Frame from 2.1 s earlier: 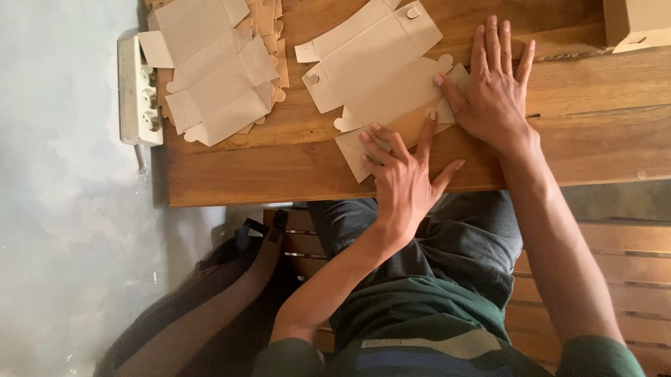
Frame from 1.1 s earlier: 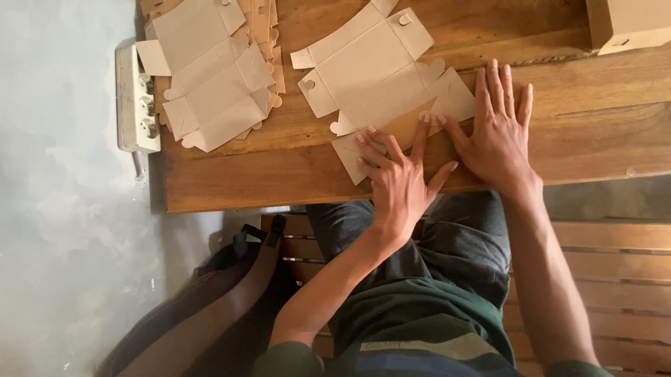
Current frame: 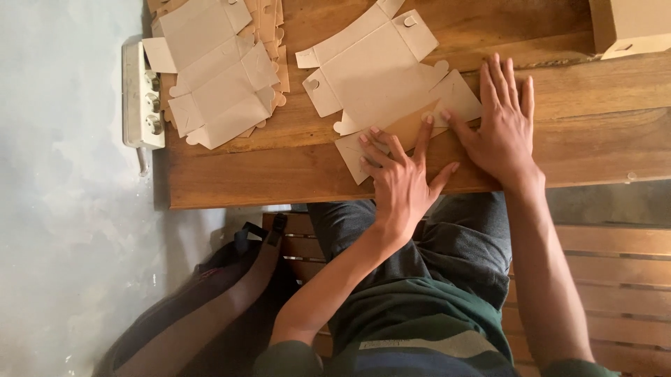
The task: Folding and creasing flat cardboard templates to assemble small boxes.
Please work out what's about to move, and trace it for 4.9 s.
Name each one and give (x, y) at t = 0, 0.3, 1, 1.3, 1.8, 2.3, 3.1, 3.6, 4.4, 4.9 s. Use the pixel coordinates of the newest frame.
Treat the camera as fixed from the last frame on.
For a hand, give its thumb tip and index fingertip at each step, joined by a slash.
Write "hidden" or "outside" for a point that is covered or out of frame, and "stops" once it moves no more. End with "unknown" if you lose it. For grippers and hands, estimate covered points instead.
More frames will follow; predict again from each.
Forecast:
flat brown cardboard box template: (385, 91) (384, 92) (383, 90) (383, 89) (382, 93) (409, 98) stops
left hand: (457, 166)/(430, 113) (457, 166)/(430, 114) (460, 179)/(423, 117) (397, 178)/(367, 129) (379, 158)/(359, 127) (371, 146)/(350, 111) (375, 148)/(340, 116) (374, 151)/(340, 121) (374, 124)/(337, 96) (378, 158)/(342, 126)
right hand: (446, 112)/(484, 60) (447, 121)/(489, 74) (433, 95)/(467, 51) (418, 141)/(383, 129) (410, 149)/(375, 142) (403, 173)/(381, 141) stops

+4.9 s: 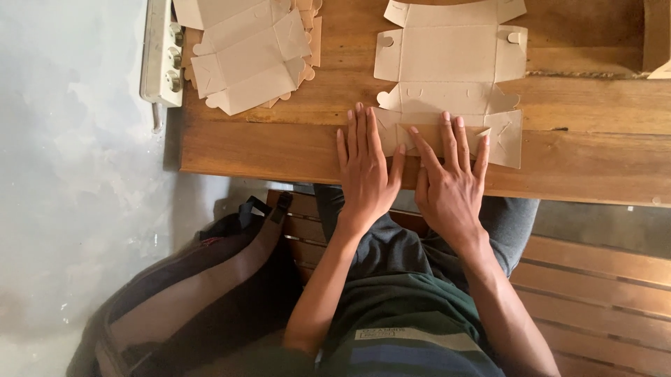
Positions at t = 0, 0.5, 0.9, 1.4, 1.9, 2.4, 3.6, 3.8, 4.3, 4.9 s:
flat brown cardboard box template: (448, 89) (447, 89) (446, 89) (447, 90) (446, 89) (448, 89) (447, 87) (447, 87) (449, 93) (458, 110)
left hand: (403, 148)/(371, 110) (400, 113)/(364, 79) (405, 123)/(370, 87) (404, 140)/(368, 102) (398, 102)/(364, 67) (397, 115)/(368, 80) (402, 104)/(366, 69) (422, 145)/(377, 90) (391, 154)/(398, 146) (434, 203)/(447, 206)
right hand: (427, 167)/(411, 129) (427, 165)/(411, 130) (426, 165)/(411, 130) (428, 167)/(411, 130) (427, 165)/(411, 129) (426, 165)/(411, 128) (426, 165)/(412, 127) (428, 160)/(429, 125) (513, 166)/(511, 145) (556, 167)/(560, 157)

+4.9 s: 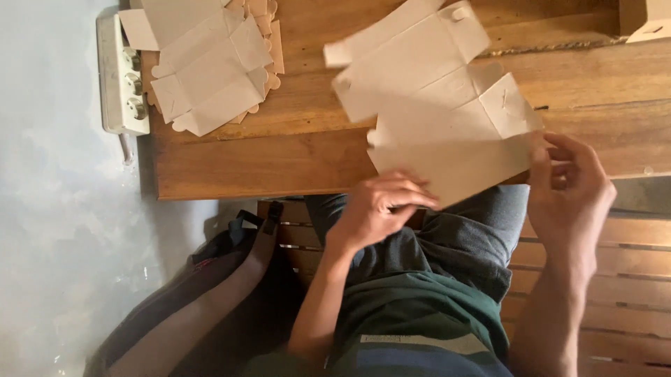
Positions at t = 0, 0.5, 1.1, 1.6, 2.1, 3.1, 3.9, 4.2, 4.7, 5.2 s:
flat brown cardboard box template: (432, 103) (452, 118) (472, 106) (431, 106) stops
left hand: (421, 202)/(433, 205) (516, 210)/(524, 186) (466, 124)/(472, 78) (439, 145)/(450, 97) (434, 97)/(443, 67) (464, 115)/(461, 66) (463, 113)/(456, 65) stops
right hand: (542, 150)/(545, 138) (529, 164)/(533, 148) (594, 104)/(579, 100) (456, 142)/(455, 110) (443, 152)/(471, 103) (483, 45)/outside (481, 148)/(528, 99) (482, 136)/(528, 88) (481, 72)/(527, 17) (481, 77)/(515, 20)

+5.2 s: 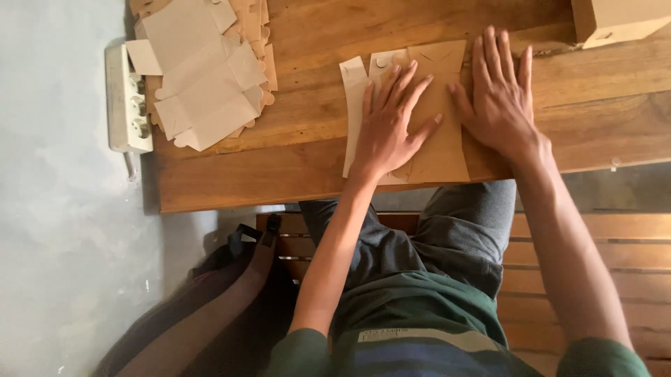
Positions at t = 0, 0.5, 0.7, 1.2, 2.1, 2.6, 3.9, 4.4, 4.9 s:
left hand: (440, 119)/(430, 75) (439, 118)/(429, 78) (439, 117)/(429, 76) (441, 119)/(429, 75) (439, 117)/(429, 76) (439, 118)/(430, 77) (431, 105)/(398, 64) (411, 96)/(389, 66) (384, 107)/(392, 58)
right hand: (453, 84)/(479, 35) (453, 152)/(480, 104) (452, 141)/(477, 95) (451, 77)/(470, 33) (454, 127)/(474, 82) (454, 138)/(473, 96) (450, 142)/(471, 98) (453, 86)/(473, 42) (504, 85)/(495, 74)

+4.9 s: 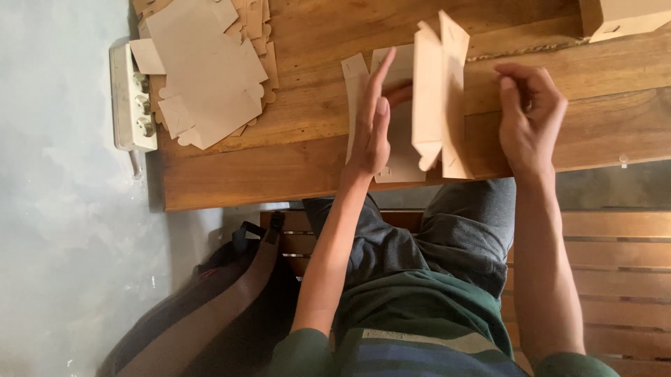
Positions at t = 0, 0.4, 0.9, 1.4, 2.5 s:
flat brown cardboard box template: (419, 109) (433, 108) (437, 110) (445, 104) (438, 107)
left hand: (381, 104)/(390, 55) (449, 135)/(463, 113) (456, 147)/(470, 110) (453, 141)/(459, 100) (329, 138)/(345, 92)
right hand: (505, 81)/(496, 69) (557, 84)/(554, 71) (567, 89)/(565, 72) (595, 91)/(589, 70) (414, 128)/(407, 87)

